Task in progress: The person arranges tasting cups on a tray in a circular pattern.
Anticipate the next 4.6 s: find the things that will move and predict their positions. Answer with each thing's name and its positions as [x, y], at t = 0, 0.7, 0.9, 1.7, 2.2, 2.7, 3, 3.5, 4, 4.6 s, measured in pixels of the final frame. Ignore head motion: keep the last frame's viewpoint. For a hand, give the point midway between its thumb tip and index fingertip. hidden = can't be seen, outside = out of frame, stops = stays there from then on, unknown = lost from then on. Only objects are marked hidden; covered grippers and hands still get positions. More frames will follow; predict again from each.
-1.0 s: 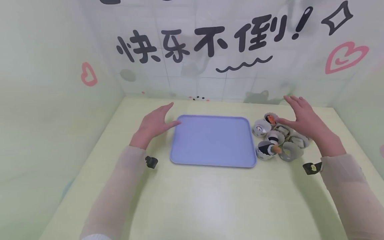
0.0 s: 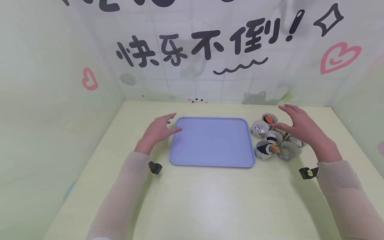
left hand: [174, 121] [177, 130] [177, 133] [176, 136] [172, 136] [172, 136] [173, 137] [173, 137] [172, 138] [169, 142]
right hand: [270, 117] [274, 120] [274, 121] [275, 122] [276, 123] [276, 123] [276, 122] [278, 125] [283, 129] [284, 128]

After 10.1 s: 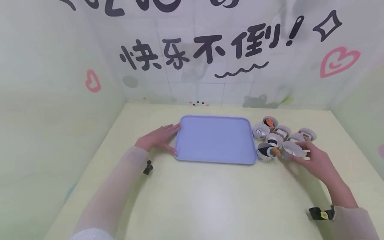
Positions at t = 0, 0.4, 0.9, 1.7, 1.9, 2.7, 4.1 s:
paper cup with pale yellow sushi: [292, 151] [294, 142] [276, 127] [241, 121] [234, 121] [221, 118] [218, 121]
right hand: [286, 150] [286, 141] [269, 126] [235, 119] [229, 118] [216, 116] [213, 120]

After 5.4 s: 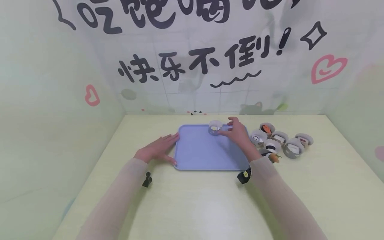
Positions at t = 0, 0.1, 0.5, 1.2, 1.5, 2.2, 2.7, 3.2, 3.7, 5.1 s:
paper cup with sushi hand roll: [268, 157] [268, 157] [268, 157] [268, 157] [268, 157] [268, 157] [268, 157] [268, 157] [264, 156] [259, 150]
right hand: [219, 124] [219, 124] [223, 127] [241, 130] [253, 132] [268, 146] [271, 156] [266, 160] [262, 160] [256, 149]

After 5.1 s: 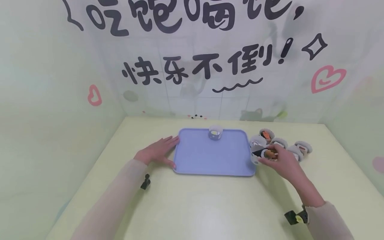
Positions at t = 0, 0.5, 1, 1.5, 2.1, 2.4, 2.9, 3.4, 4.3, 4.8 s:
paper cup with sushi hand roll: [260, 155] [244, 145] [232, 139] [228, 138] stops
right hand: [257, 154] [241, 144] [230, 140] [224, 140] [226, 135] [230, 135] [241, 134] [252, 136] [288, 144] [301, 152]

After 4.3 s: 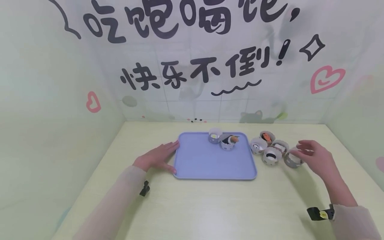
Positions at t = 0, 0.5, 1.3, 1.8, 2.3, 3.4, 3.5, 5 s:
paper cup with white sushi: [293, 159] [293, 159] [293, 159] [296, 158] [301, 161] [281, 156] [271, 155] [232, 153]
right hand: [289, 146] [303, 154] [296, 159] [293, 158] [299, 160] [278, 157] [268, 156] [246, 146]

